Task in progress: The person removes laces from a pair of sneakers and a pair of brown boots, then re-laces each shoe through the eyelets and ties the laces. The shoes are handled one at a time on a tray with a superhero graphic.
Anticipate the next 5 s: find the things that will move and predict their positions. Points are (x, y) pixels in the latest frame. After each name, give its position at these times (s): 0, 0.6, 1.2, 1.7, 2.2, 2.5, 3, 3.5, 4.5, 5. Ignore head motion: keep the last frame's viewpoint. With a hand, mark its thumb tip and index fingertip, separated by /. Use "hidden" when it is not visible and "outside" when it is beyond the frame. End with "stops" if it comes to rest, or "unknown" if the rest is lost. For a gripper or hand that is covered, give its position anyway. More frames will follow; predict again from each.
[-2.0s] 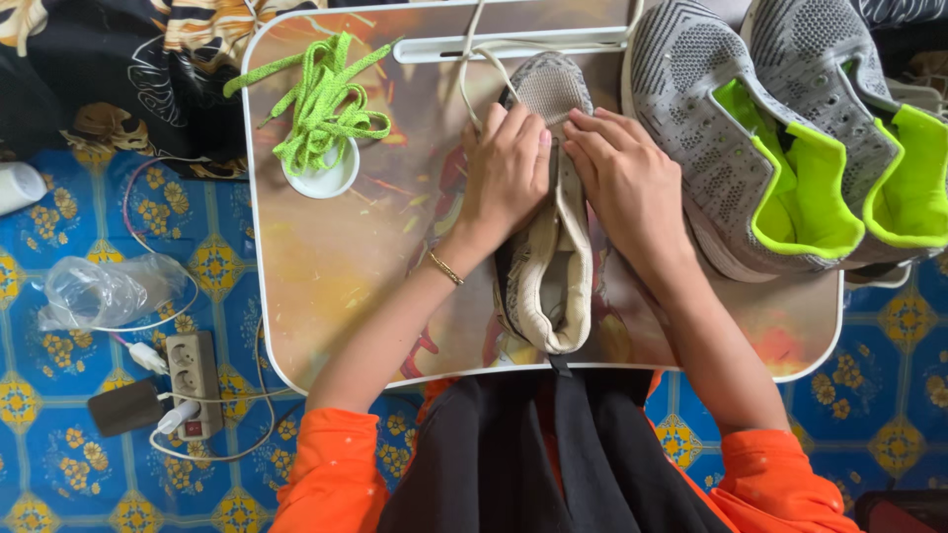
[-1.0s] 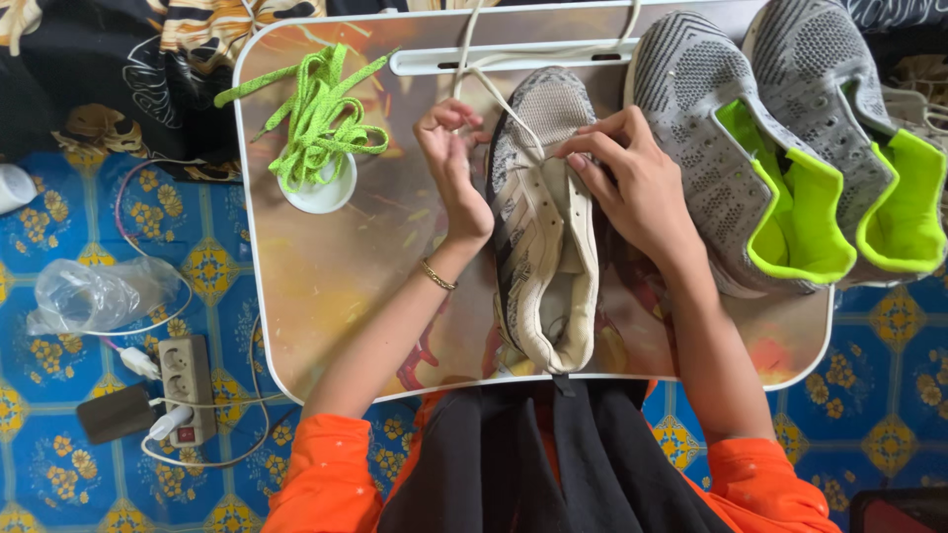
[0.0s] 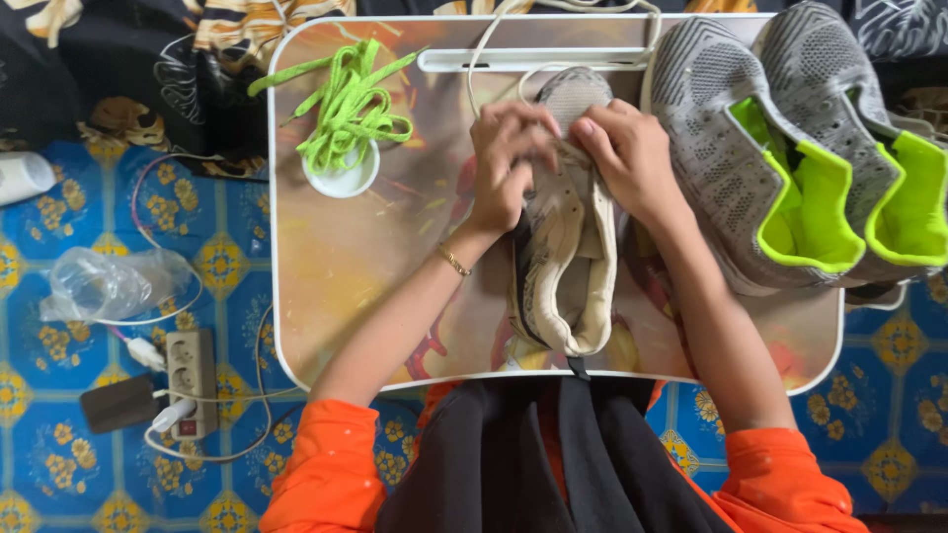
beige shoelace: (486, 53) (489, 64) (475, 65) (589, 91) (613, 118) (569, 79) (620, 147) (681, 190) (653, 207) (570, 199)
left hand: (528, 175)/(545, 170) (532, 199)/(542, 179) (529, 195)/(541, 180) (517, 145)/(520, 127) (399, 133)/(401, 88) (496, 221)/(499, 193) (581, 137)/(599, 133) (548, 86)/(594, 82) (624, 176)/(639, 215) (478, 75)/(513, 54)
right hand: (582, 126)/(582, 132) (562, 171)/(560, 144) (565, 169)/(565, 157) (622, 198)/(639, 193) (822, 238)/(854, 214) (560, 196)/(555, 121) (636, 183)/(668, 153) (618, 299)/(618, 286) (639, 262)/(634, 253) (627, 291)/(621, 279)

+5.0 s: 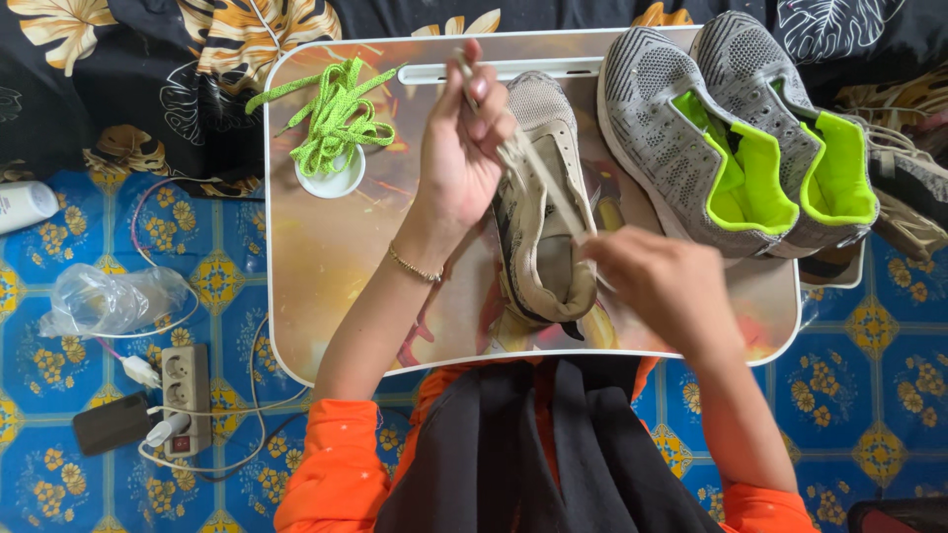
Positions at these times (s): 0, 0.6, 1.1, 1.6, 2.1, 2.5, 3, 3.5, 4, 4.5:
beige mesh sneaker: (544, 200) (544, 200) (544, 200) (544, 200) (544, 200) (544, 200) (544, 200) (534, 187) (605, 155) (657, 108)
beige shoelace: (536, 166) (570, 131) (608, 229) (599, 187) (487, 185) (343, 114) (360, 119) (346, 120) stops
left hand: (452, 67)/(482, 48) (512, 108)/(524, 135) (612, 251)/(587, 262) (602, 220)/(613, 215) (488, 203)/(501, 222) (311, 103)/(321, 92) (331, 115)/(325, 108) (521, 256)/(461, 172) (591, 235)/(557, 167) (648, 179)/(650, 106)
right hand: (598, 260)/(591, 249) (624, 226)/(618, 211) (595, 285)/(612, 277) (561, 286)/(574, 282) (490, 210)/(507, 192) (330, 80)/(376, 87) (344, 78)/(361, 67) (542, 226)/(555, 176) (637, 261)/(641, 211) (701, 234)/(695, 225)

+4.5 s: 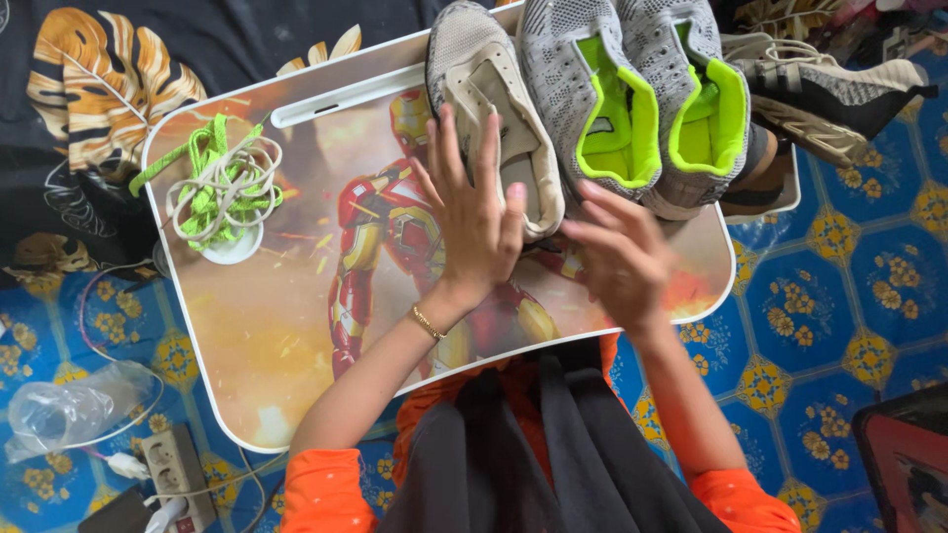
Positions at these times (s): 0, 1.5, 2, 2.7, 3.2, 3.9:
beige mesh sneaker: (495, 118) (464, 123) (462, 150) stops
beige mesh sneaker: (822, 98) (701, 120) (427, 261) (420, 261) (420, 257) (408, 260)
beige shoelace: (782, 62) (732, 4) (429, 244) (403, 247) (405, 245) (406, 238)
left hand: (515, 186)/(488, 119) (517, 211)/(497, 138) (436, 319)/(370, 249) (317, 214)/(344, 212) (284, 217)/(342, 266) (309, 250)/(256, 204)
right hand: (575, 231)/(569, 221) (640, 233)/(763, 218) (427, 375)/(483, 345) (446, 325)/(461, 233) (458, 311)/(471, 244) (448, 291)/(437, 263)

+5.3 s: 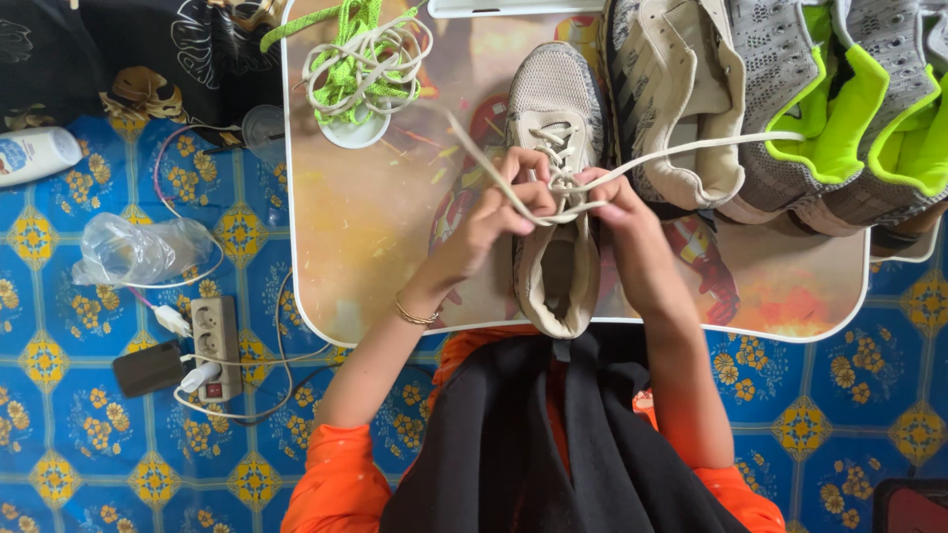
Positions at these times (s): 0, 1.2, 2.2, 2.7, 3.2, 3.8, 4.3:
beige shoelace: (560, 190) (550, 178) (549, 155) (551, 173) (531, 184) (512, 183) (547, 153)
left hand: (525, 218)/(528, 222) (461, 205)/(399, 143) (572, 215)/(565, 161) (543, 179)/(539, 175) (506, 173)/(495, 192) (425, 159)/(424, 178) (575, 205)/(571, 192)
right hand: (608, 206)/(591, 194) (796, 179)/(863, 168) (588, 218)/(611, 196) stops

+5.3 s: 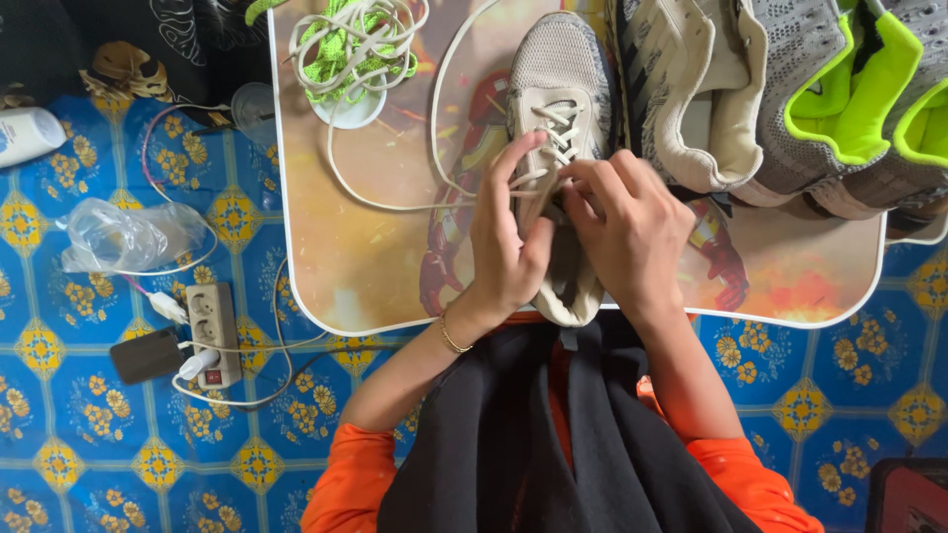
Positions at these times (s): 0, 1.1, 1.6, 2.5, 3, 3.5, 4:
beige shoelace: (545, 151) (555, 171) (547, 169) (563, 171) (567, 144) (567, 144) (564, 134)
left hand: (542, 210)/(523, 134) (535, 213)/(524, 143) (535, 216)/(523, 146) (536, 212)/(522, 146) (540, 208)/(524, 139) (531, 198)/(546, 145) (578, 187)/(574, 166)
right hand: (570, 187)/(573, 166) (675, 171)/(670, 171) (593, 181)/(611, 184) (632, 216)/(656, 208) (618, 206)/(659, 164) (611, 195)/(640, 161) (610, 187)/(646, 151)

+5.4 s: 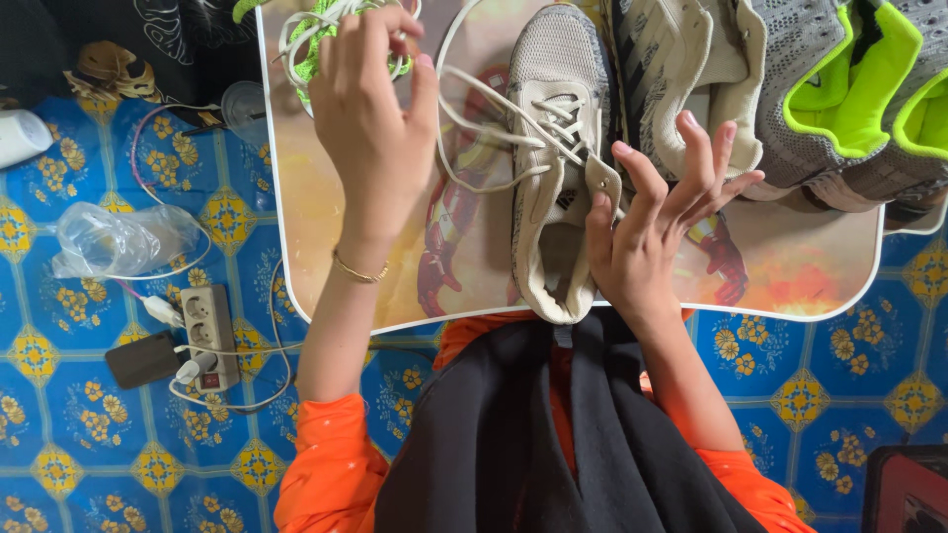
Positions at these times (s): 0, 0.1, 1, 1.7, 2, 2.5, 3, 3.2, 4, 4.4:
beige shoelace: (511, 130) (520, 131) (547, 127) (473, 128) (540, 127) (547, 136) (528, 126) (562, 137) (583, 137) (555, 136)
left hand: (439, 60)/(440, 58) (465, 79)/(464, 63) (526, 119)/(525, 99) (383, 70)/(376, 70) (517, 142)/(515, 94) (554, 215)/(560, 116) (556, 206)/(535, 113) (552, 210)/(529, 109) stops
right hand: (606, 190)/(625, 147) (606, 190)/(626, 146) (605, 192)/(623, 148) (602, 188)/(622, 146) (567, 191)/(568, 158) (612, 135)/(618, 107) (566, 172)/(562, 154) (675, 133)/(655, 121) (715, 147)/(705, 108) (588, 174)/(598, 159)

